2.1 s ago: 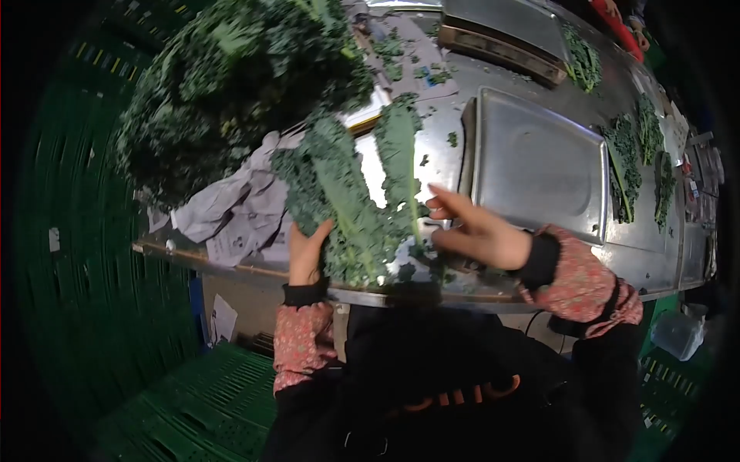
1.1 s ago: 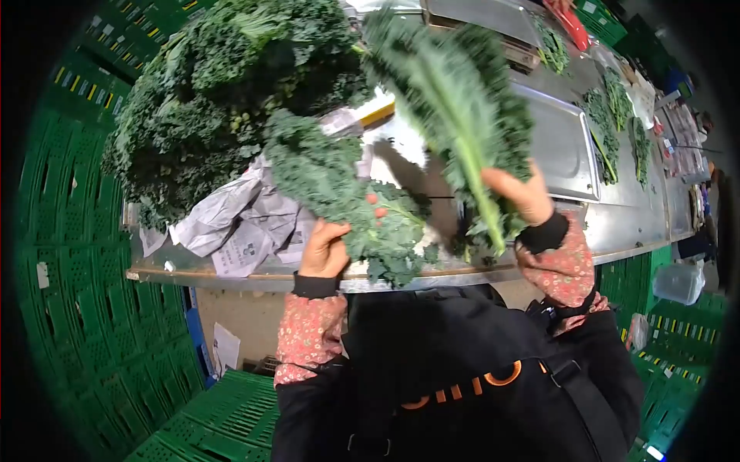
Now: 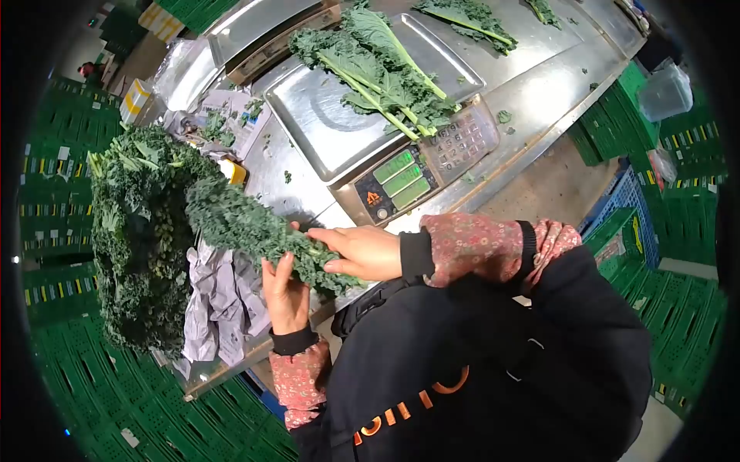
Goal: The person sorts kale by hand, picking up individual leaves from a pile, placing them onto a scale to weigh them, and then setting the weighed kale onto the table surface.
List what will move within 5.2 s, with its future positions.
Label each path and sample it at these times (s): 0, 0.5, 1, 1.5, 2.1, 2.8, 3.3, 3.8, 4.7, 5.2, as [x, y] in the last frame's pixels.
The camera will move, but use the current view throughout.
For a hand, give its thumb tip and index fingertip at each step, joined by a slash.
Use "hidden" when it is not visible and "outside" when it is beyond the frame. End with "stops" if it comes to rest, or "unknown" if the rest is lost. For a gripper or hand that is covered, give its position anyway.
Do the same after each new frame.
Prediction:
bunch of kale leaves: [376, 72] [376, 72] [376, 72] [376, 72] [376, 72] [376, 72] [376, 72] [376, 72] [376, 72] [358, 54]
long kale leaf: [254, 229] [258, 161] [393, 59] [397, 59] [397, 59] hidden hidden hidden hidden hidden
broad kale leaf: hidden hidden [295, 252] [295, 252] [295, 252] [295, 252] [278, 257] [257, 109] [395, 71] hidden
small curly kale leaf: hidden [274, 250] [250, 262] [249, 270] [248, 272] [238, 304] [246, 313] [250, 306] [257, 286] [262, 281]
left hand: [288, 254]/[279, 231] [281, 258]/[272, 239] [255, 272]/[243, 256] [248, 276]/[240, 269] [246, 278]/[246, 271] [232, 299]/[233, 296] [238, 311]/[245, 304] [237, 305]/[244, 299] [241, 283]/[247, 281] [250, 277]/[255, 272]
right hand: [332, 269]/[321, 230] [354, 171]/[328, 129] [408, 69]/[416, 40] [470, 43]/[481, 19] [424, 74]/[444, 35] [301, 228]/[275, 202] [292, 259]/[288, 249] [301, 132]/[279, 104] [445, 50]/[469, 19] [384, 108]/[400, 42]

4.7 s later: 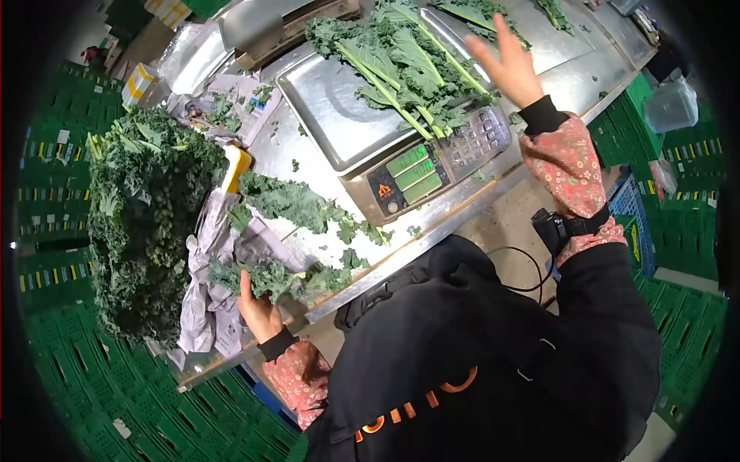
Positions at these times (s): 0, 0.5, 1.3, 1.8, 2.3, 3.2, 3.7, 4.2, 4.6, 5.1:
bunch of kale leaves: [395, 67] [377, 46] outside [547, 38] [558, 46] stops
small curly kale leaf: [260, 277] [264, 272] [277, 221] [247, 234] [244, 255] [290, 8] hidden hidden hidden hidden
narrow kale leaf: [295, 203] [295, 203] [295, 203] [295, 203] [274, 202] outside hidden hidden hidden hidden
bunch of kale leaves: hidden hidden hidden hidden hidden hidden hidden [131, 171] [126, 170] [113, 180]
left hand: [244, 274]/[250, 272] [253, 267]/[258, 263] [265, 210]/[268, 206] [264, 228]/[254, 234] [265, 253]/[249, 256] [150, 301]/[135, 262] [161, 338]/[154, 308] [207, 324]/[206, 299] [179, 304]/[179, 279] [176, 312]/[181, 287]
right hand: [469, 48]/[494, 19] [402, 100]/[422, 35] [546, 10]/[576, 0] [543, 44]/[572, 28] [308, 230]/[275, 190] [330, 76]/[325, 25] [139, 92]/[101, 91] [94, 160]/[89, 184] [103, 148]/[95, 169] [86, 143]/[82, 152]

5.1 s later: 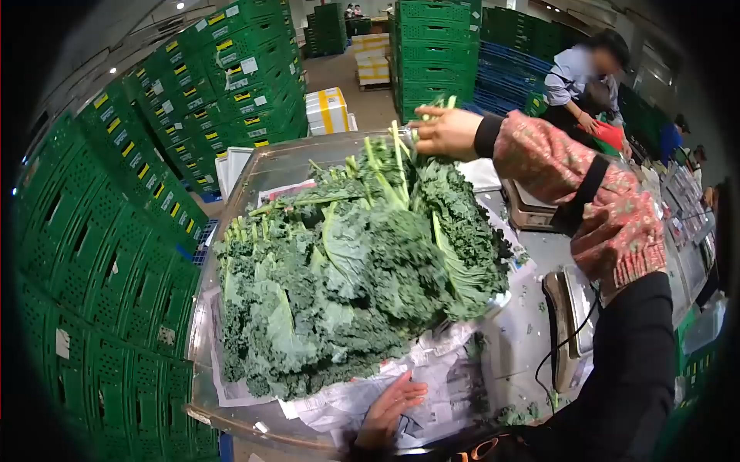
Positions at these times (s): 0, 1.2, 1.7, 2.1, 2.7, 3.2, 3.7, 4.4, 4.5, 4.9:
bunch of kale leaves: [453, 225] [521, 351] [528, 343] [591, 293] [609, 296] [608, 298] [597, 288] [625, 315] stops
few long-stemmed kale leaves: hidden [487, 384] [508, 373] [523, 365] [526, 365] [523, 361] [517, 361] [514, 368] [519, 366] [515, 371]
left hand: [406, 400]/[411, 375] [523, 387]/[531, 386] [547, 393]/[543, 385] [531, 391]/[528, 385] [532, 400]/[529, 387] [533, 399]/[528, 381] [525, 402]/[520, 385] [525, 399]/[520, 389] [528, 398]/[523, 389] [521, 406]/[519, 399]
right hand: [437, 145]/[421, 144] [536, 416]/[533, 398] [560, 402]/[557, 374] [595, 366]/[601, 343] [618, 322]/[629, 295] [634, 315]/[636, 306] [615, 322]/[618, 315] [651, 305]/[656, 293] [633, 327]/[641, 309] [551, 412]/[559, 381]

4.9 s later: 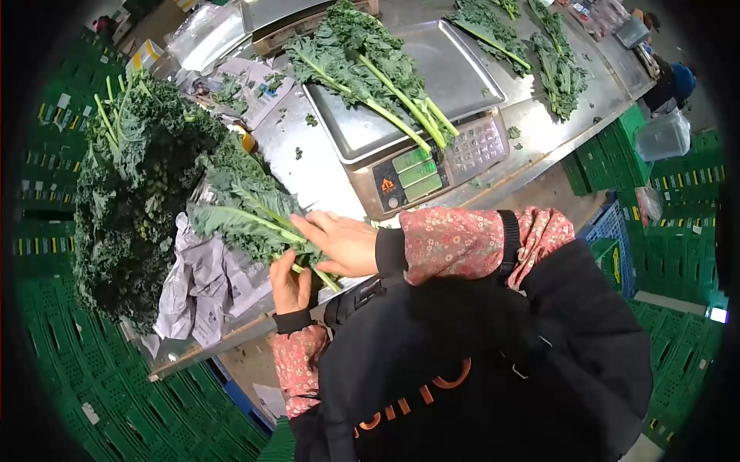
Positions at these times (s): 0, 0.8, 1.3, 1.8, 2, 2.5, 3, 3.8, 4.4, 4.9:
bunch of kale leaves: [364, 72] [353, 71] [370, 77] [358, 69] [354, 63] [363, 59] [350, 56] [375, 62] [369, 54] [387, 67]
few long-stemmed kale leaves: [249, 219] [255, 207] [259, 205] [259, 205] [258, 203] [273, 202] [298, 187] stops
left hand: [294, 258]/[291, 249] [297, 238]/[295, 222] [295, 241]/[298, 237] [299, 252]/[299, 248] [298, 254]/[298, 245] [298, 251]/[290, 246] [290, 263]/[272, 235] [238, 261]/[264, 252] [292, 231]/[271, 200] [254, 243]/[248, 221]
right hand: [322, 262]/[298, 216] [419, 103]/[427, 74] [467, 71]/[482, 53] [389, 125]/[421, 66] [395, 122]/[413, 65] [423, 88]/[427, 66] [399, 75]/[403, 59] [326, 214]/[319, 166] [419, 100]/[408, 61] [486, 70]/[501, 43]

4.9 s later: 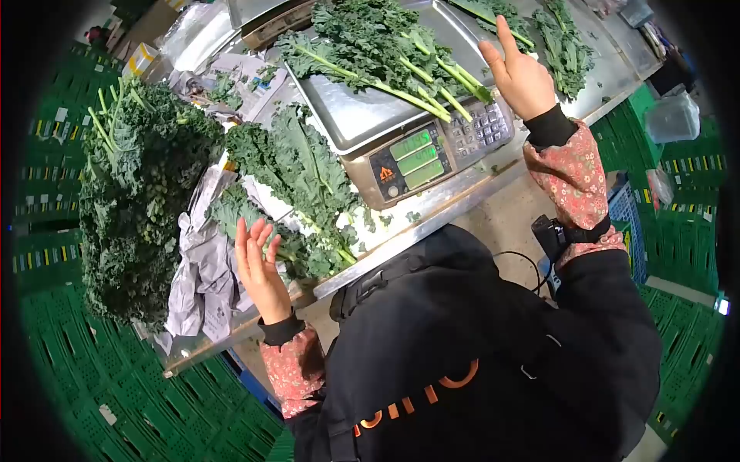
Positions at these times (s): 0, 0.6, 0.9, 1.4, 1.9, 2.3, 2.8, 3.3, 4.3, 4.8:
bunch of kale leaves: [376, 52] [367, 43] [343, 38] outside outside stops
few long-stemmed kale leaves: [303, 179] [303, 179] [303, 179] [303, 179] [303, 179] [303, 179] [259, 159] outside [261, 26] hidden
bunch of kale leaves: hidden hidden hidden hidden hidden hidden hidden hidden [200, 119] [183, 77]
left hand: [250, 242]/[244, 220] [252, 244]/[245, 228] [256, 233]/[249, 220] [252, 248]/[236, 248] [278, 239]/[247, 249] [262, 235]/[240, 230] [251, 202]/[268, 183] [179, 203]/[146, 175] [202, 298]/[194, 281] [151, 271]/[153, 240]
right hand: [482, 49]/[498, 19] [431, 82]/[467, 27] [410, 77]/[412, 27] outside [376, 16]/outside [332, 241]/[321, 177] [271, 226]/[287, 163] [388, 62]/[392, 6] [115, 120]/[117, 86] unknown

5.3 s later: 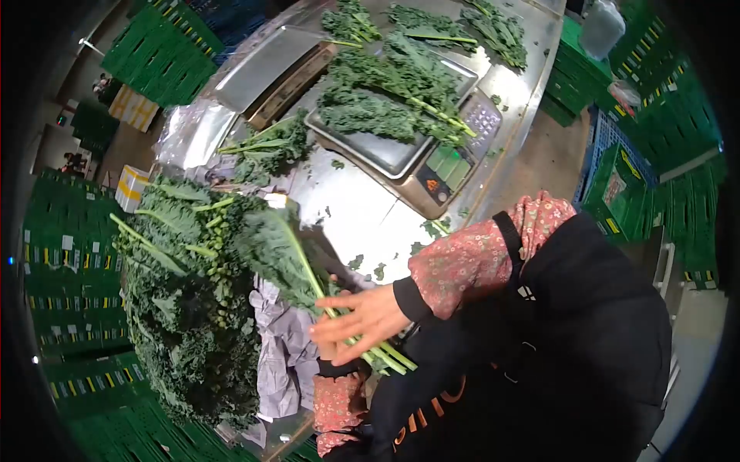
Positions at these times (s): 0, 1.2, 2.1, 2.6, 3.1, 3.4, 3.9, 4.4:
bunch of kale leaves: [387, 92] [349, 92] [414, 11] outside [401, 1] outside hidden hidden
few long-stemmed kale leaves: [289, 263] [350, 205] [338, 88] [345, 95] [345, 95] [345, 95] [345, 95] hidden
handful of kale leaves: hidden hidden hidden hidden hidden [182, 212] [182, 212] [186, 228]
left hand: [323, 309]/[328, 279] [409, 213]/[350, 215] [375, 107]/[329, 82] [328, 128]/[294, 130] [312, 234]/[285, 253] [308, 246]/[290, 258] [273, 334]/[264, 326] [279, 441]/[277, 437]
right hand: [363, 332]/[339, 349] [402, 138]/[387, 77] [453, 43]/[438, 29] outside outside outside [219, 98]/[203, 92] [127, 273]/[121, 219]

